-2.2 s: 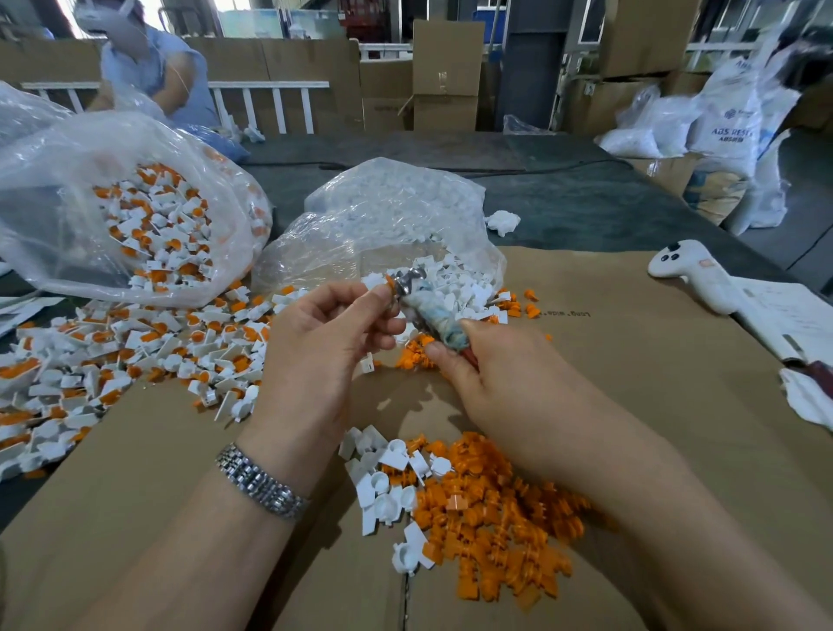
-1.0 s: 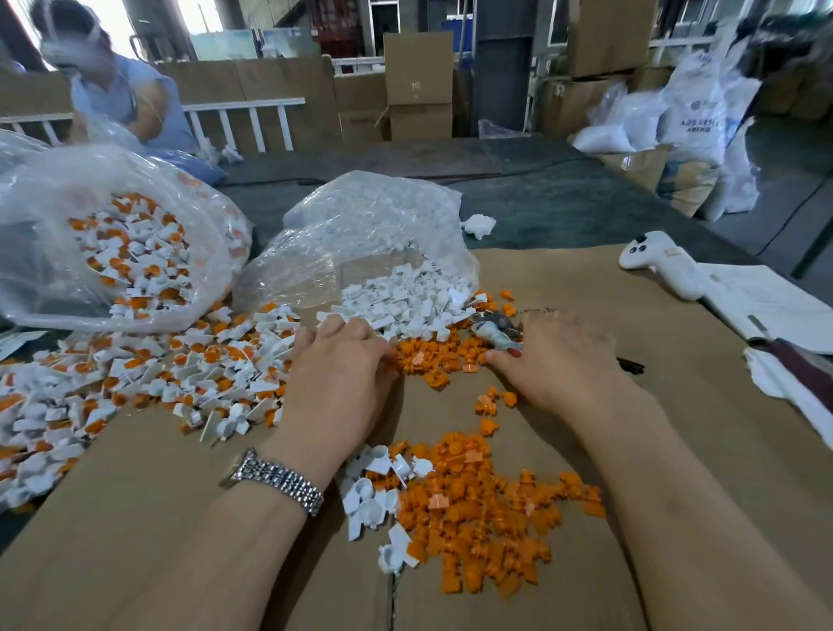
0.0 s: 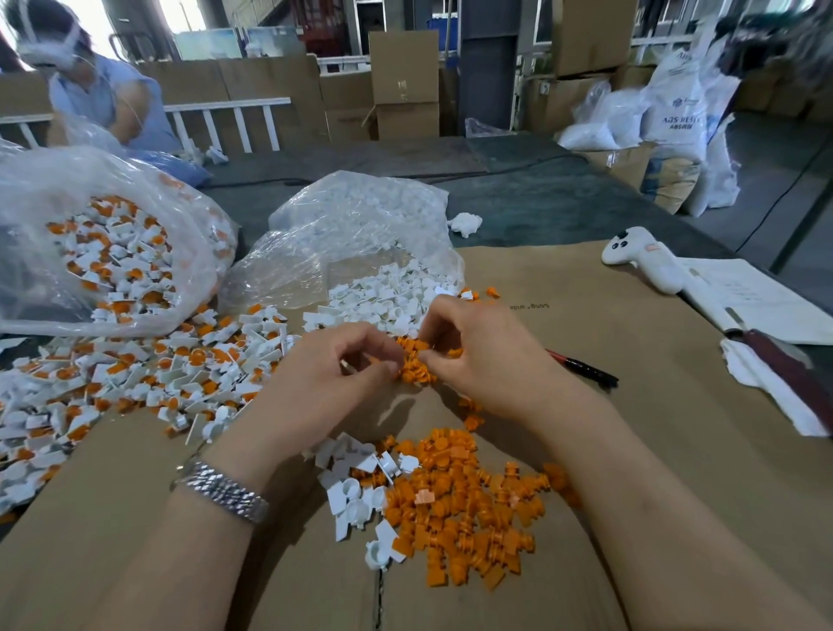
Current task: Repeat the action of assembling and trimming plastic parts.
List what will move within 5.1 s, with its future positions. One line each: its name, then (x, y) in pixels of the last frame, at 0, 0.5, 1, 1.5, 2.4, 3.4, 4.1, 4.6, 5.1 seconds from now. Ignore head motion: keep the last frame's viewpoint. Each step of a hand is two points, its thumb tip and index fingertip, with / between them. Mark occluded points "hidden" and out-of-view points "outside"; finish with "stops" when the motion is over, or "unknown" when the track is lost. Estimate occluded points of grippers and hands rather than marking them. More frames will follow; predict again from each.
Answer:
pliers with cloth-wrapped handle: (562, 360) (562, 360) (562, 360) (562, 360) (562, 360) (562, 360) (486, 302) (406, 331) (393, 334)
white plastic part: hidden hidden (402, 384) (406, 363) (383, 336) (377, 326) (352, 317) (350, 302) (346, 302)
orange plastic part: hidden (434, 340) (423, 340) (407, 345) (398, 332) (389, 331) (356, 308) (357, 300) (355, 298)
left hand: (396, 362)/(404, 359) (342, 468)/(368, 419) (405, 376)/(412, 379) (398, 375)/(399, 342) (381, 348)/(396, 323) (383, 345)/(376, 333) (354, 314)/(352, 308) (357, 302)/(352, 302) (353, 307)/(353, 308)
right hand: (418, 353)/(420, 342) (427, 341)/(433, 332) (422, 342)/(415, 331) (416, 343)/(410, 339) (404, 346)/(395, 323) (391, 344)/(385, 316) (480, 327)/(494, 340) (394, 347)/(420, 381) (382, 339)/(422, 377)

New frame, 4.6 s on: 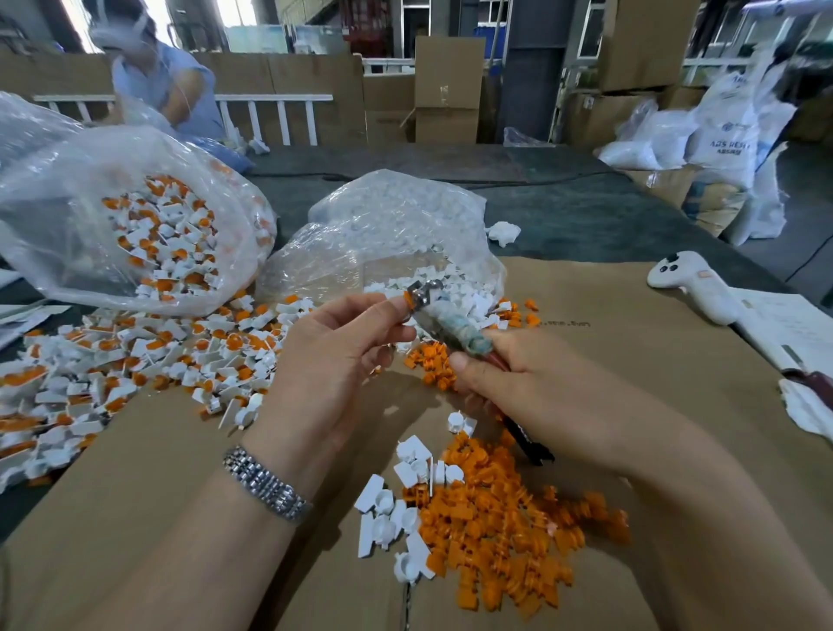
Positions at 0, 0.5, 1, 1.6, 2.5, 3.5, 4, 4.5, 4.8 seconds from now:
pliers with cloth-wrapped handle: (469, 337) (455, 339) (529, 309) (651, 393) stops
white plastic part: (401, 301) (396, 300) (386, 315) hidden hidden hidden hidden hidden hidden
orange plastic part: (409, 299) (405, 298) (393, 311) hidden hidden hidden hidden hidden hidden
white plastic part: hidden hidden hidden hidden (443, 343) (429, 320) (436, 314) (436, 324) (431, 327)
orange plastic part: hidden hidden hidden hidden (467, 327) (449, 318) (446, 321) (446, 325) (434, 321)
left hand: (408, 301)/(403, 301) (404, 306)/(402, 307) (381, 305)/(383, 309) (437, 389)/(461, 379) (436, 366)/(443, 342) (431, 342)/(429, 321) (426, 323)/(431, 314) (436, 330)/(434, 331) (429, 326)/(427, 323)
right hand: (443, 351)/(464, 390) (429, 343)/(467, 386) (500, 315)/(526, 346) (515, 362)/(495, 356) (475, 328)/(475, 326) (449, 333)/(442, 311) (446, 332)/(446, 304) (446, 335)/(446, 307) (467, 319)/(497, 298)

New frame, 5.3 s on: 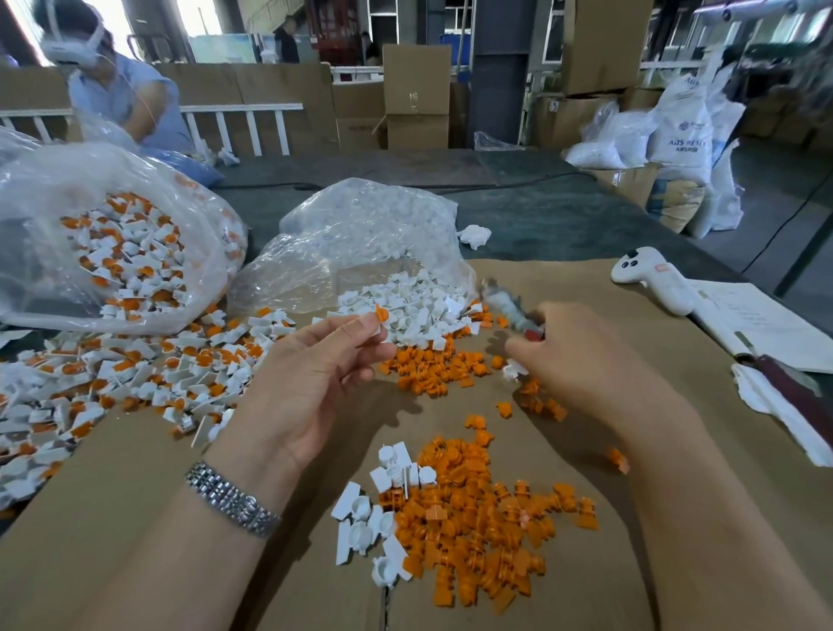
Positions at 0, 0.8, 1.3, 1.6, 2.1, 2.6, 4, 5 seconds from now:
pliers with cloth-wrapped handle: (515, 316) (433, 341) (430, 346) (424, 347) (497, 323) (599, 410) stops
white plastic part: (379, 324) (376, 309) (374, 313) (370, 314) (376, 320) (400, 336) (396, 348) hidden
orange plastic part: (381, 314) (384, 308) (381, 310) (377, 310) (384, 312) (409, 331) (406, 342) hidden
left hand: (377, 319)/(381, 320) (381, 311)/(381, 313) (384, 318)/(384, 322) (375, 318)/(377, 322) (368, 311)/(378, 317) (397, 324)/(399, 337) (386, 336)/(392, 348) (399, 407)/(398, 402)
right hand: (507, 340)/(524, 354) (409, 352)/(435, 393) (408, 357)/(442, 398) (398, 353)/(443, 392) (468, 328)/(503, 347) (409, 334)/(431, 359) (408, 349)/(409, 336) (425, 374)/(430, 366)

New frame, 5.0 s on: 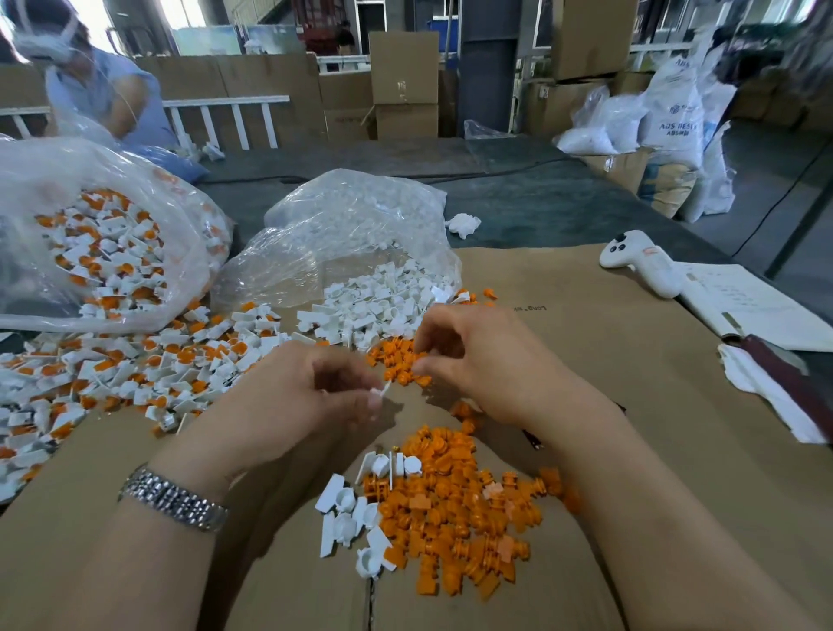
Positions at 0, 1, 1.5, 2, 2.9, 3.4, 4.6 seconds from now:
pliers with cloth-wrapped handle: (534, 437) (534, 437) (534, 437) (534, 437) (489, 348) (456, 322) (461, 303)
white plastic part: (381, 390) (385, 348) (372, 323) (370, 319) (362, 331) (362, 314) (294, 318)
orange plastic part: hidden (396, 342) (388, 320) (385, 322) (365, 318) (367, 304) (302, 318)
left hand: (383, 397)/(383, 392) (392, 358)/(393, 331) (384, 331)/(372, 302) (375, 333)/(374, 316) (359, 328)/(358, 323) (363, 310)/(364, 305) (287, 309)/(295, 315)
right hand: (410, 363)/(414, 355) (399, 339)/(393, 338) (393, 333)/(383, 306) (391, 332)/(378, 306) (477, 365)/(508, 364) (446, 341)/(454, 353) (432, 310)/(468, 336)

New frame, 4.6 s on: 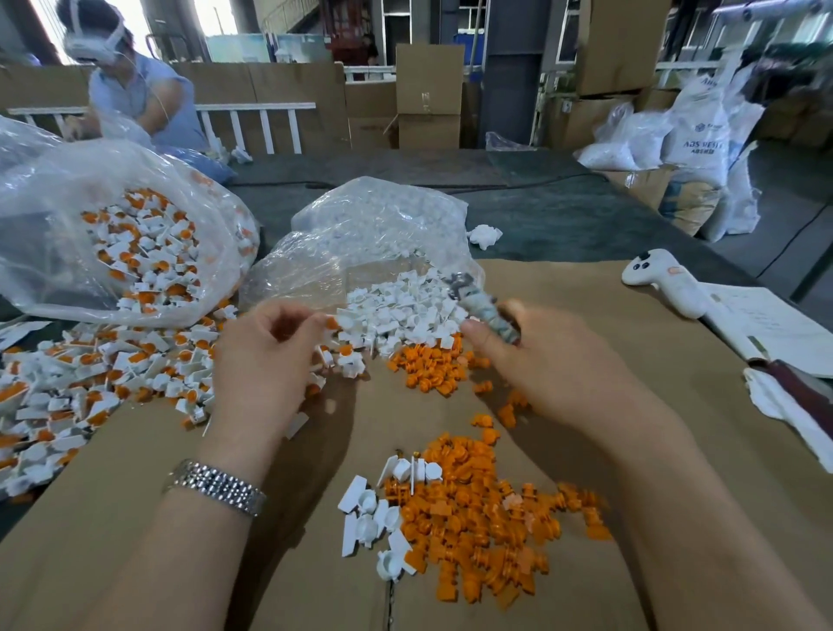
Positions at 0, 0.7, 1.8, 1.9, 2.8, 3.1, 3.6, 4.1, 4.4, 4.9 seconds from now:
pliers with cloth-wrapped handle: (492, 316) (597, 380) (597, 380) (597, 380) (597, 380) (597, 380) (597, 380) (506, 367) (510, 326) (461, 343)
white plastic part: (388, 468) (405, 469) (393, 343) (394, 335) (401, 330) (401, 326) (402, 331) (392, 333) (386, 329) (390, 314)
orange plastic part: hidden hidden (434, 330) (421, 332) (416, 325) (416, 322) (415, 333) (398, 322) (391, 321) (397, 309)
left hand: (317, 312)/(323, 319) (408, 467)/(418, 430) (389, 344)/(405, 331) (387, 339)/(406, 320) (397, 329)/(407, 316) (396, 317)/(397, 324) (409, 337)/(406, 338) (392, 323)/(392, 327) (389, 321)/(386, 326) (393, 313)/(392, 320)
right hand: (459, 321)/(491, 347) (459, 398)/(484, 388) (446, 325)/(443, 325) (437, 329)/(435, 328) (421, 340)/(417, 316) (420, 335)/(416, 312) (415, 342)/(411, 325) (501, 382)/(540, 378) (501, 339)/(523, 358) (436, 359)/(450, 390)

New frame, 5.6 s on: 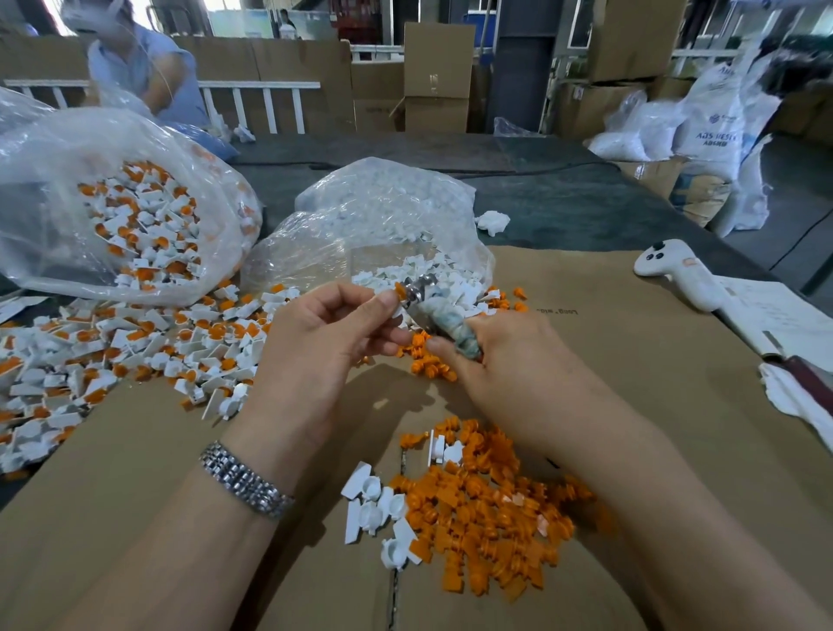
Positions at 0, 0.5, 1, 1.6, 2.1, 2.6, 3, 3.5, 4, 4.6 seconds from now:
pliers with cloth-wrapped handle: (456, 329) (525, 332) (618, 372) stops
white plastic part: (391, 295) (325, 324) hidden hidden hidden hidden hidden hidden hidden hidden
white plastic part: (436, 448) (436, 448) (436, 448) (435, 449) (410, 350) (410, 342) (423, 324) (421, 321) (407, 311) (416, 305)
orange plastic part: hidden hidden hidden (451, 383) (454, 330) (423, 337) (430, 317) stops
left hand: (394, 296)/(391, 306) (319, 325)/(315, 321) (409, 426)/(430, 409) (436, 459)/(454, 437) (410, 344)/(399, 352) (410, 340)/(400, 345) (426, 336)/(421, 309) (430, 325)/(422, 302) (408, 324)/(419, 298) (414, 320)/(410, 313)
right hand: (421, 334)/(468, 374) (485, 345)/(524, 340) (467, 367)/(463, 347) (450, 387)/(444, 373) (457, 329)/(455, 328) (426, 329)/(433, 335) (433, 310)/(437, 321) (432, 307)/(436, 317) (427, 324)/(421, 298) (426, 318)/(426, 297)

